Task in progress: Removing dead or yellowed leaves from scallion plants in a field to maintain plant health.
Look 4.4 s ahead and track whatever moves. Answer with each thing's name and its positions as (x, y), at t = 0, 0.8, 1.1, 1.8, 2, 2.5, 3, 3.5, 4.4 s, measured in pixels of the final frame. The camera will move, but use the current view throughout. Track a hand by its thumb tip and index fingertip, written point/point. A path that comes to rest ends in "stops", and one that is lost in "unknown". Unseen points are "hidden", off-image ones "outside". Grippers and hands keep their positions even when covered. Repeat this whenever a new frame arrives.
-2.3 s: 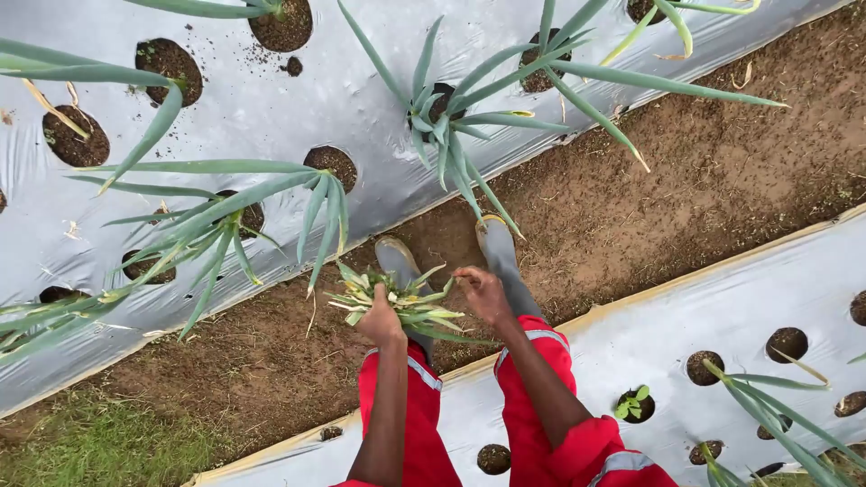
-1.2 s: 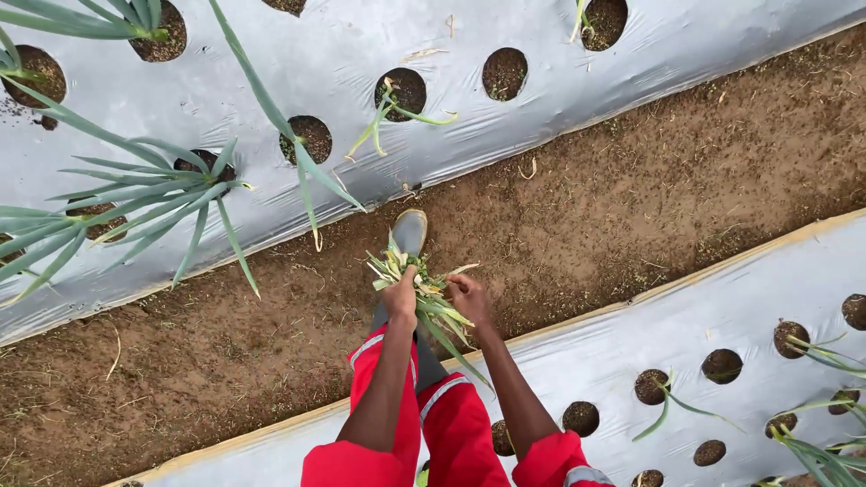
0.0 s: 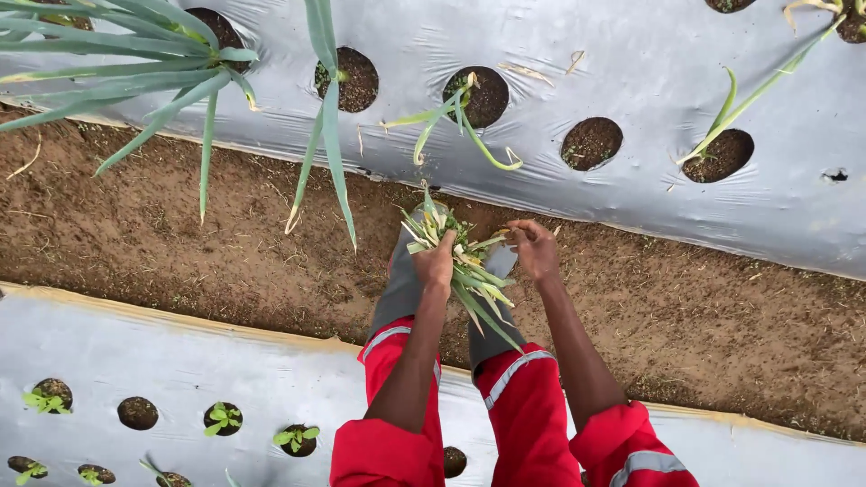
bunch of yellowed scallion leaves: (453, 260) (430, 146) (427, 133) (436, 127) (436, 124) (435, 118) stops
left hand: (462, 235)/(439, 243) (438, 136)/(433, 144) (429, 112)/(424, 123) (450, 109)/(441, 110) (453, 107)/(443, 108) (454, 101)/(442, 106) (448, 99)/(439, 96) (446, 99)/(438, 94) (448, 98)/(439, 89)
right hand: (517, 231)/(509, 224) (472, 74)/(461, 68) (464, 84)/(457, 83) (460, 90)/(457, 78) (465, 90)/(459, 82) (454, 92)/(456, 86) (461, 84)/(458, 82) (462, 84)/(463, 84) (472, 76)/(474, 68)

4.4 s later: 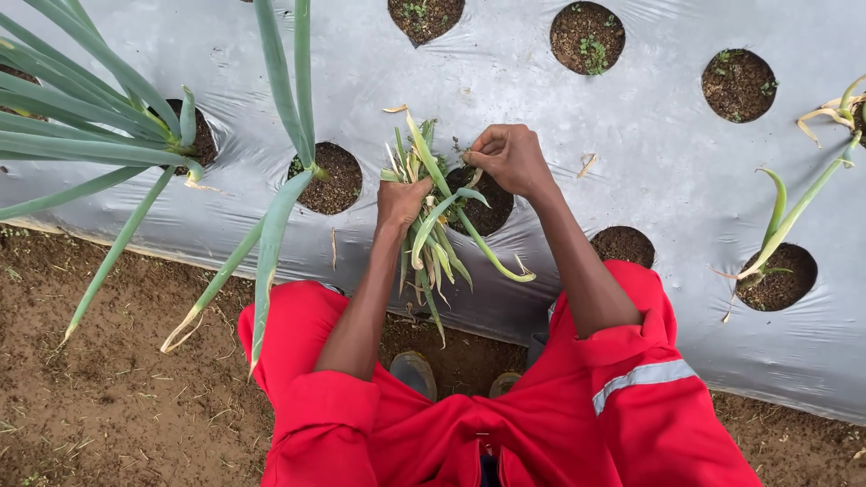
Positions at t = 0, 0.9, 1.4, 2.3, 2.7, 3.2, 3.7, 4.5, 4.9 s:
bunch of yellowed scallion leaves: (419, 210) (418, 209) (407, 208) (433, 241) (436, 233) stops
left hand: (440, 191)/(428, 186) (449, 191)/(435, 186) (424, 196)/(407, 186) (453, 211)/(439, 213) (457, 210)/(433, 214) (446, 213)/(428, 213) (447, 211)/(428, 214) (467, 200)/(442, 210) (467, 199)/(435, 211)
right hand: (469, 159)/(471, 152) (439, 181)/(433, 171) (458, 177)/(459, 165) (477, 194)/(469, 183) (484, 179)/(476, 177) (479, 185)/(477, 185) (482, 180)/(477, 187) (488, 193)/(483, 188) (483, 189)/(477, 190)

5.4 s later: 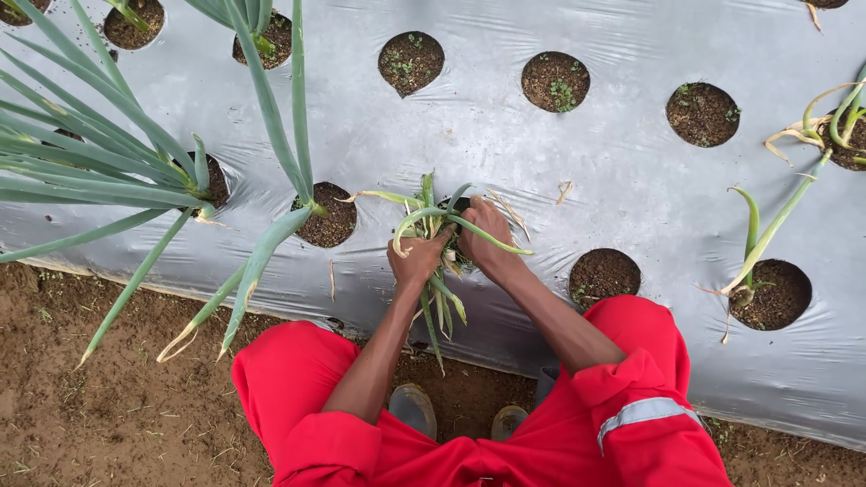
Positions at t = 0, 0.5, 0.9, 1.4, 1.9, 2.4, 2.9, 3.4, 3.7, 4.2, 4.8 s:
bunch of yellowed scallion leaves: (430, 257) (425, 265) (412, 298) (428, 262) (427, 254) (432, 251) (424, 252) (380, 236) (385, 231) (396, 243) (410, 257)
left hand: (453, 235)/(431, 241) (452, 247)/(430, 246) (422, 277)/(403, 283) (438, 226)/(419, 231) (442, 220)/(433, 227) (442, 239)/(433, 239) (433, 230)/(431, 235) (387, 224)/(369, 218) (400, 224)/(383, 213) (406, 230)/(396, 228) (427, 239)/(409, 239)
right hand: (471, 236)/(471, 228) (477, 249)/(465, 244) (470, 235)/(459, 245) (443, 225)/(453, 220) (451, 207)/(453, 212) (457, 220)/(462, 232) (447, 233)/(452, 250) (405, 226)/(400, 212) (442, 197)/(414, 205) (434, 225)/(425, 242) (454, 241)/(450, 251)

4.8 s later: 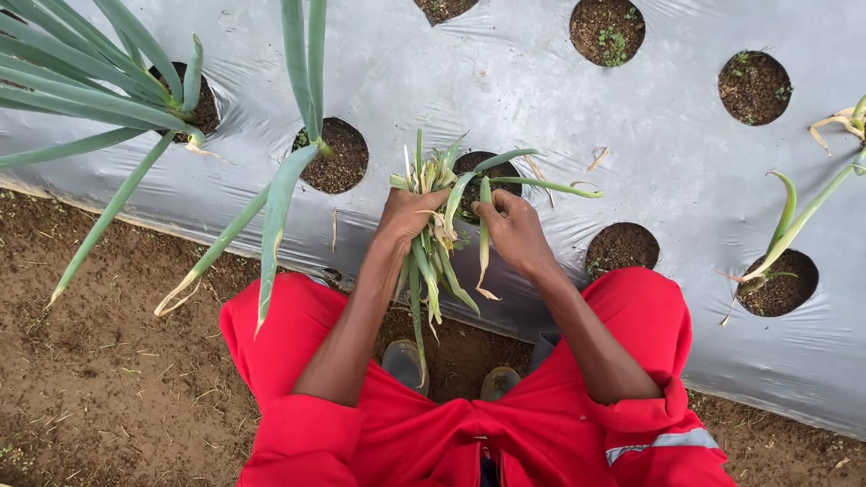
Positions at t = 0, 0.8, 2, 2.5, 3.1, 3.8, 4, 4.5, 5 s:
bunch of yellowed scallion leaves: (430, 216) (454, 227) (459, 226) (453, 233) (471, 236) (465, 226) (482, 255) (510, 295) (503, 253)
left hand: (454, 199)/(429, 196) (471, 210)/(466, 202) (462, 225)/(453, 214) (464, 215)/(464, 206) (482, 209)/(477, 209) (475, 198)/(472, 195) (483, 223)/(485, 219) (541, 284)/(535, 284) (511, 237)/(512, 244)
right hand: (483, 204)/(476, 215) (495, 211)/(483, 217) (488, 206)/(482, 218) (519, 200)/(499, 197) (516, 210)/(507, 220) (533, 205)/(506, 210) (614, 173)/(590, 164) (587, 178)/(574, 173) (541, 253)/(542, 252)

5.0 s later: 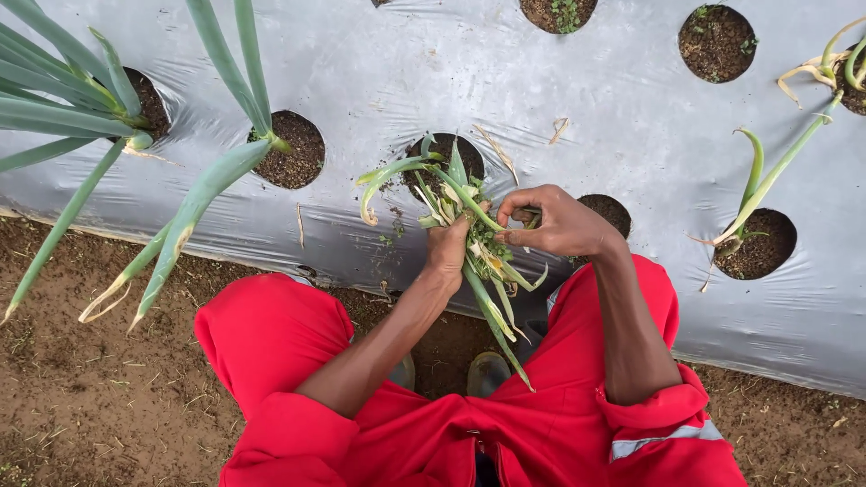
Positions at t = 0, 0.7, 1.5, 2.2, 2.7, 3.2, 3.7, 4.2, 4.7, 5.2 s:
bunch of yellowed scallion leaves: (471, 237) (460, 216) (463, 220) (459, 225) (473, 260) (462, 260) (445, 269) (427, 275) (454, 252) (498, 230)
left hand: (476, 219)/(480, 226) (469, 196)/(471, 186) (484, 195)/(473, 192) (472, 218)/(468, 215) (495, 246)/(477, 257) (480, 244)/(467, 250) (458, 254)/(451, 265) (412, 223)/(416, 240) (460, 233)/(455, 254) (525, 207)/(503, 207)
right hand: (497, 232)/(498, 231) (494, 185)/(489, 203) (485, 196)/(492, 211) (563, 148)/(540, 148) (562, 125)/(579, 118) (503, 158)/(512, 156) (492, 166)/(500, 162) (429, 256)/(436, 252) (492, 237)/(463, 219) (512, 214)/(509, 215)

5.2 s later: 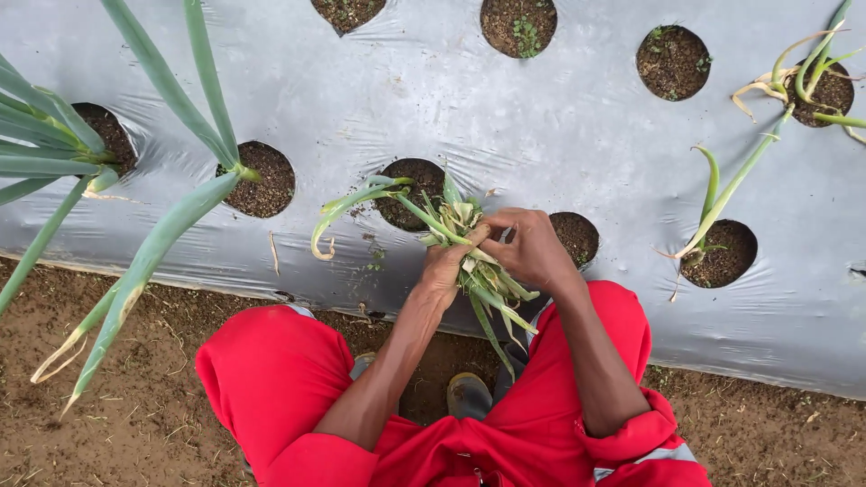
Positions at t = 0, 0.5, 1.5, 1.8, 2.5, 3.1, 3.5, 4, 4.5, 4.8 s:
bunch of yellowed scallion leaves: (471, 254) (500, 145) (509, 106) (508, 113) (528, 234) outside outside outside outside outside
left hand: (495, 233)/(476, 230) (526, 108)/(495, 101) (529, 69)/(515, 76) (526, 73)/(507, 81) (553, 188)/(552, 201) outside outside outside outside outside
right hand: (482, 241)/(479, 243) (519, 81)/(543, 55) (538, 46)/(536, 37) (546, 43)/(537, 45) (554, 242)/(542, 223) outside outside outside (827, 248)/(824, 233) (819, 109)/(828, 100)

